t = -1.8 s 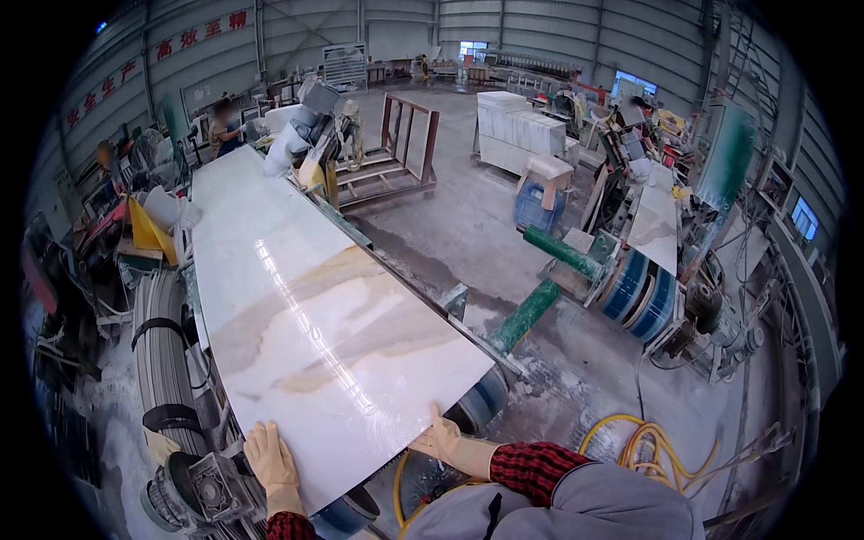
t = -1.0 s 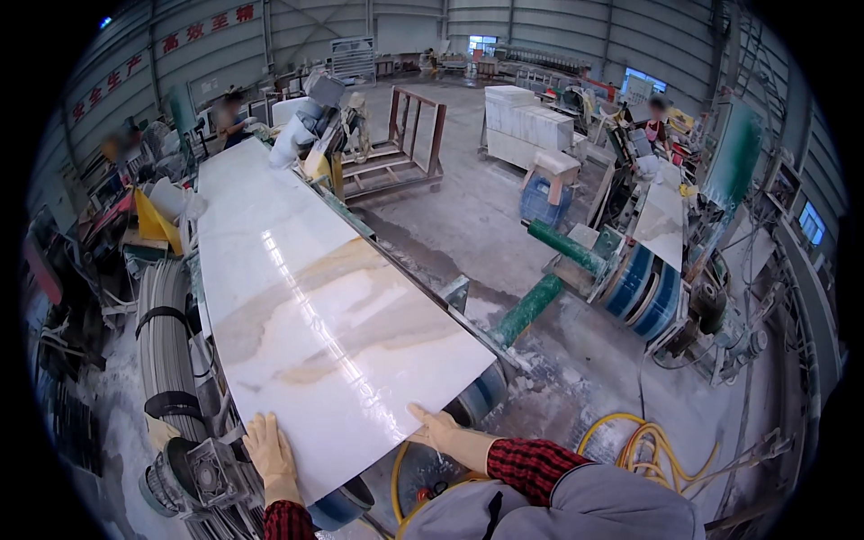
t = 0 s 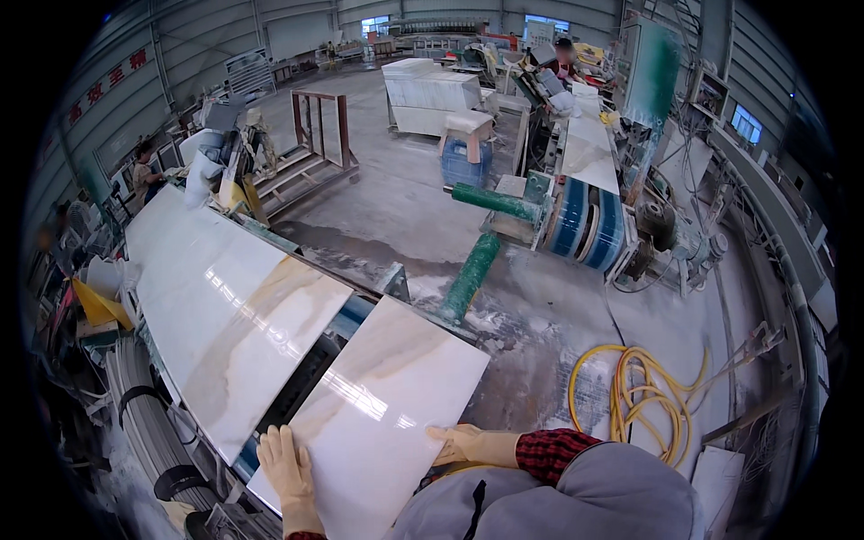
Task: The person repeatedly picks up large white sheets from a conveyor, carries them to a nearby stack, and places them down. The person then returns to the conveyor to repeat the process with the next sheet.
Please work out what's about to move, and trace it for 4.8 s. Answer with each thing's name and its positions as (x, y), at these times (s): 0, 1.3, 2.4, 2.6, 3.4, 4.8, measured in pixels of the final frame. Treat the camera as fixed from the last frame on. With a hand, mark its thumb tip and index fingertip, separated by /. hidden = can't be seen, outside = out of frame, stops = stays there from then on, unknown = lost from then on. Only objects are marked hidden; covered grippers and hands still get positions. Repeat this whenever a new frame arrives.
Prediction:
white marble slab with a long beige vein: (378, 418) (445, 296) (576, 269) (576, 263) (582, 236) (583, 230)
left hand: (302, 445)/(284, 427) (323, 379)/(313, 398) (527, 267)/(517, 292) (535, 255)/(525, 276) (548, 229)/(542, 247) (546, 227)/(543, 245)
right hand: (427, 429)/(422, 440) (502, 339)/(488, 344) (608, 252)/(603, 259) (609, 257)/(616, 269) (614, 262)/(616, 281) (613, 259)/(609, 273)

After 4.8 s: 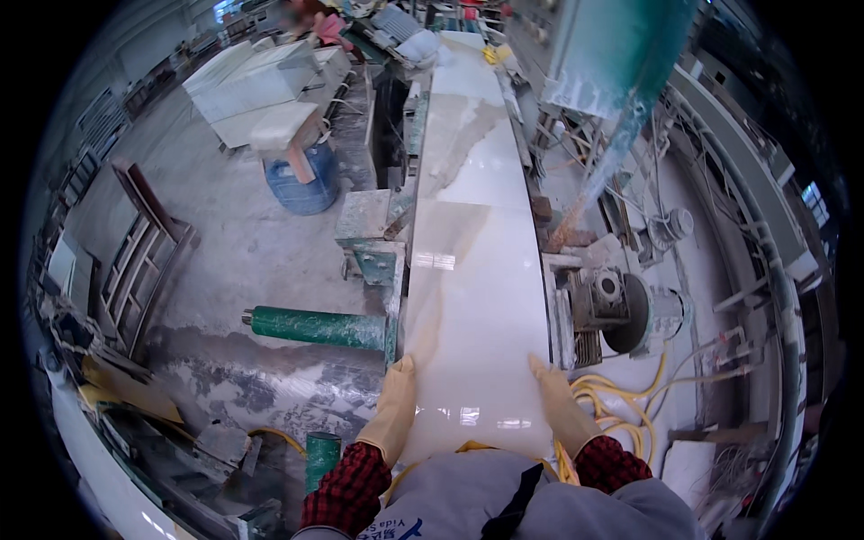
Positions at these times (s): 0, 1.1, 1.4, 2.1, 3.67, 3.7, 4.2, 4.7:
white marble slab with a long beige vein: (475, 317) (469, 327) (456, 330) (469, 325) (467, 304) (469, 305) (470, 323) (472, 310)
left hand: (406, 356)/(413, 365) (411, 404)/(430, 405) (412, 396)/(429, 389) (393, 389)/(407, 380) outside outside outside outside
right hand: (531, 358)/(528, 364) (539, 350)/(550, 349) (455, 412)/(450, 387) (487, 408)/(478, 383) (476, 375)/(456, 346) (475, 376)/(456, 347) (474, 375)/(451, 351) (475, 367)/(452, 344)

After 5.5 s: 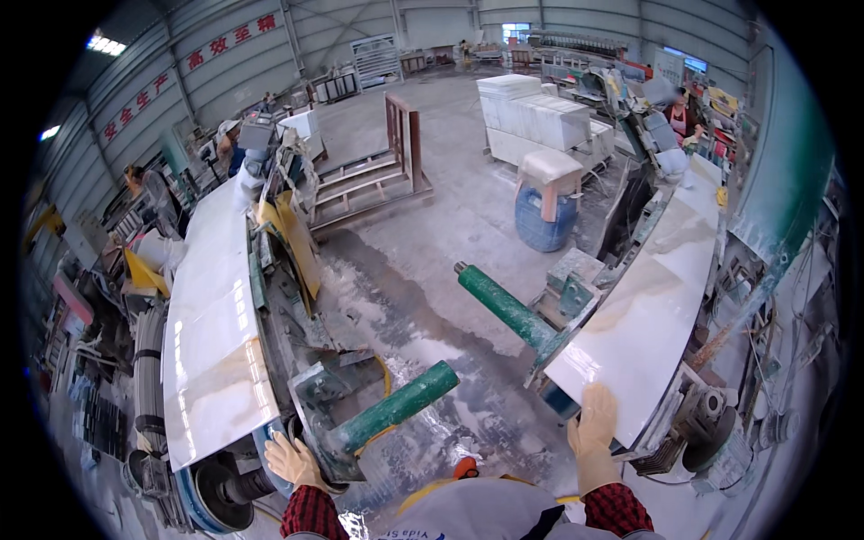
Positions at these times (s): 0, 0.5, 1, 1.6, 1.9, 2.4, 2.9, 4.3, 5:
white marble slab with a long beige vein: (624, 340) (635, 344) (633, 340) (632, 320) stops
left hand: (295, 443)/(273, 433) (304, 457)/(283, 442) (317, 459)/(290, 443) (325, 519)/(311, 504) outside outside (209, 490)/(197, 476) (194, 449)/(191, 439) (193, 450)/(189, 439)
right hand: (575, 420)/(587, 386) (575, 423)/(581, 391) (577, 425)/(588, 393) (416, 476)/(413, 449) (335, 467)/(329, 443) (290, 409)/(289, 387) (279, 421)/(281, 403) (287, 424)/(287, 407) (289, 428)/(288, 409)

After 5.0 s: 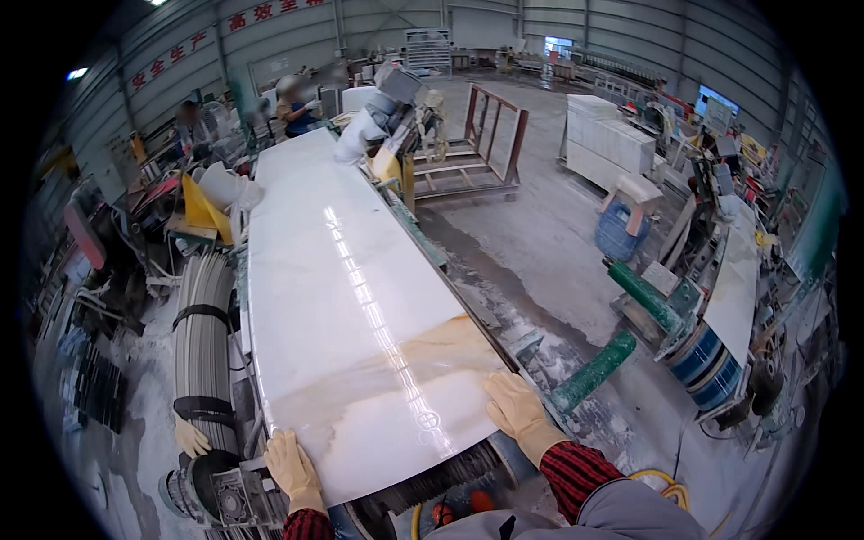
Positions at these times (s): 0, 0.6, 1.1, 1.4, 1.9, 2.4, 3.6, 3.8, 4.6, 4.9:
left hand: (295, 447)/(287, 432) (301, 449)/(292, 436) (299, 451)/(291, 436) (301, 452)/(292, 437) (302, 454)/(293, 439) (302, 458)/(293, 442) (317, 440)/(308, 422) (317, 439)/(306, 420) (309, 430)/(301, 413) (308, 429)/(298, 412)

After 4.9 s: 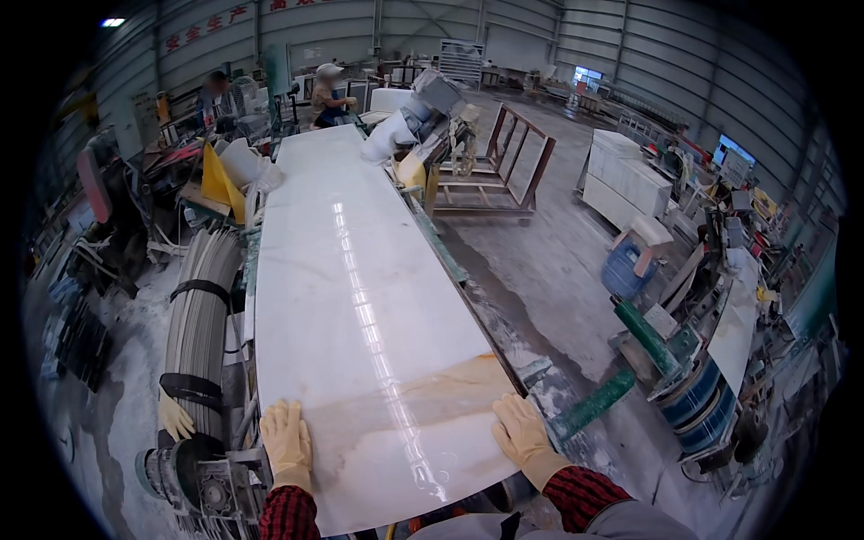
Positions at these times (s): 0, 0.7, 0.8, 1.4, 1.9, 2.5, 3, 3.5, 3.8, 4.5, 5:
left hand: (301, 425)/(294, 406) (301, 421)/(295, 401) (304, 418)/(298, 404) (329, 484)/(319, 470) (325, 494)/(316, 476) (326, 490)/(317, 475) (329, 493)/(322, 478) (328, 496)/(322, 480) (325, 495)/(318, 480) (316, 514)/(310, 495) (312, 523)/(305, 505)
right hand: (495, 426)/(496, 407) (516, 449)/(522, 430) (524, 455)/(530, 435) (521, 427)/(526, 403) (539, 461)/(542, 443) (497, 424)/(501, 398) (476, 387)/(474, 366) (480, 387)/(481, 361) (500, 412)/(505, 385) (539, 459)/(548, 441) (535, 479)/(550, 462)

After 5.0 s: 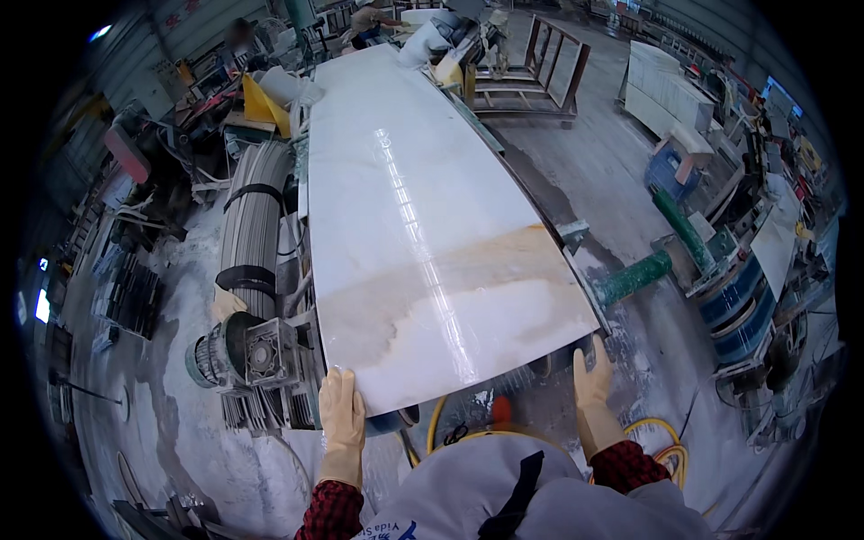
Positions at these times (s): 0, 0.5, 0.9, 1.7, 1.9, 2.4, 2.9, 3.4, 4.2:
white marble slab with a tan band and orange corner: (452, 317) (453, 321) (464, 344) (464, 348) (462, 346) (462, 347) (472, 350) (477, 349) (449, 366)
left hand: (355, 394)/(350, 373) (352, 379)/(349, 362) (367, 408)/(365, 388) (354, 345)/(349, 324) (355, 356)/(351, 335) (372, 410)/(365, 389) (339, 328)/(333, 310) (408, 301)/(396, 314) (375, 308)/(365, 314)
right hand: (576, 352)/(591, 336) (496, 357)/(489, 361) (514, 375)/(499, 382) (516, 384)/(504, 389) (517, 385)/(506, 388) (516, 386)/(500, 400) (505, 399)/(492, 410) (581, 391)/(603, 380) (551, 292)/(563, 278)

